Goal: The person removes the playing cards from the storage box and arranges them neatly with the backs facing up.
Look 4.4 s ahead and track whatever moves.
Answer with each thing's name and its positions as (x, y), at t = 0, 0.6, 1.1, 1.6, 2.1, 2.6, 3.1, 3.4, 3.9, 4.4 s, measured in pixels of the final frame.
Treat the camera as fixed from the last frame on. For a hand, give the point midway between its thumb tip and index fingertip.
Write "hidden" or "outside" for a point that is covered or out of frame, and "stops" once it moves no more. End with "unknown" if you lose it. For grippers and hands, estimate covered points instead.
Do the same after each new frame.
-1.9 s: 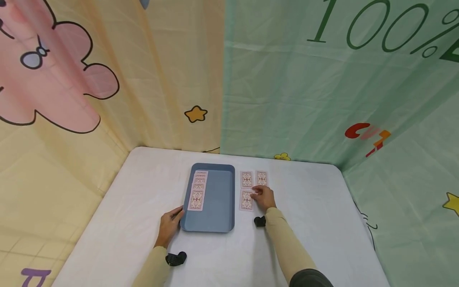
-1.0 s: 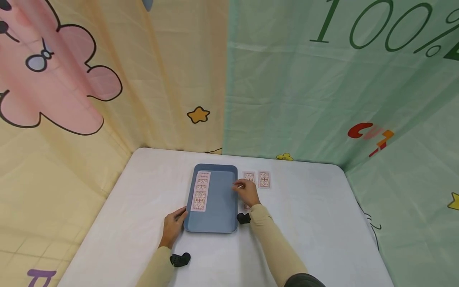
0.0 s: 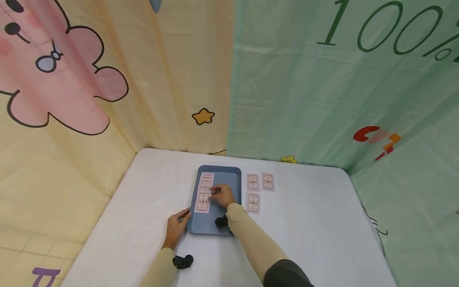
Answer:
red-backed playing card: (202, 203) (202, 203) (203, 204) (204, 203) (208, 200) (214, 202) (225, 200) (233, 198) (246, 197) (259, 200)
right hand: (207, 196) (203, 196) (202, 199) (205, 197) (209, 193) (214, 193) (226, 192) (234, 190) (247, 189) (262, 192)

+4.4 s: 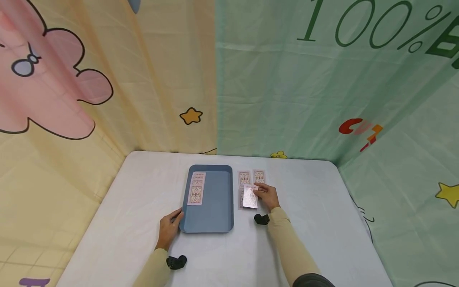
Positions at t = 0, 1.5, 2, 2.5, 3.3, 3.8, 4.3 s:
red-backed playing card: (250, 196) (260, 199) stops
right hand: (253, 189) (262, 192) (264, 193) (252, 187) (218, 185) (205, 186) (198, 190)

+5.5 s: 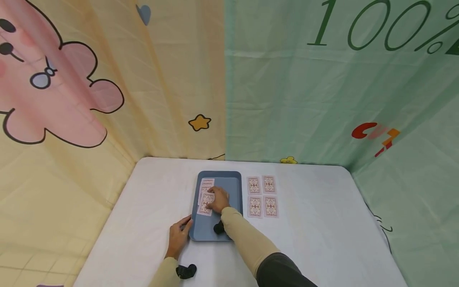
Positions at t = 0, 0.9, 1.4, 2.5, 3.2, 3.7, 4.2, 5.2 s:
red-backed playing card: (206, 204) (212, 206) (223, 205) (248, 216) (258, 225) (256, 233) (254, 234) (252, 237)
right hand: (205, 201) (212, 196) (223, 196) (249, 206) (259, 215) (257, 224) (255, 224) (242, 209)

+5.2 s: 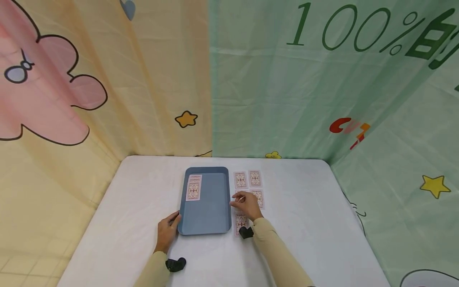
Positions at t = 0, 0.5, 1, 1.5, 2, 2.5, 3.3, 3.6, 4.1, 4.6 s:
red-backed playing card: (194, 191) (194, 191) (194, 191) (194, 191) (192, 192) (194, 194) (197, 194) (201, 194) (209, 196) (221, 198)
right hand: (230, 202) (211, 190) (200, 185) (195, 186) (193, 190) (194, 192) (199, 187) (202, 187) (210, 188) (222, 190)

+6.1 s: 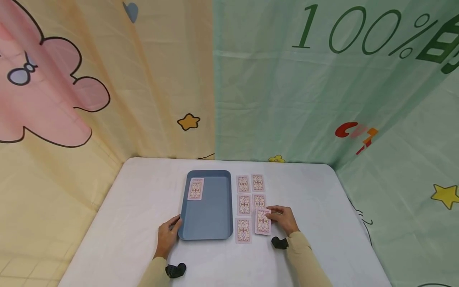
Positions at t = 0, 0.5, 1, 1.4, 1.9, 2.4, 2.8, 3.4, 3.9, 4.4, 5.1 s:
right hand: (265, 213) (265, 222) (264, 221) (266, 220) (256, 211) (232, 196) (212, 187) (200, 182) (195, 186) (195, 190) (199, 190)

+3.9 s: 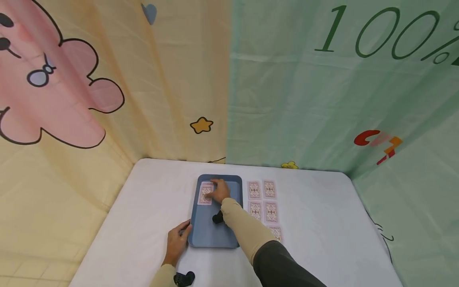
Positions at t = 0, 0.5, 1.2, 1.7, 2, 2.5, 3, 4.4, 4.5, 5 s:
red-backed playing card: (205, 195) (205, 196) (209, 199) (215, 200) (223, 201) (234, 201) (245, 198) (280, 190) (282, 190) (287, 192)
right hand: (206, 190) (205, 194) (209, 194) (217, 193) (222, 193) (235, 192) (245, 188) (281, 181) (284, 181) (289, 185)

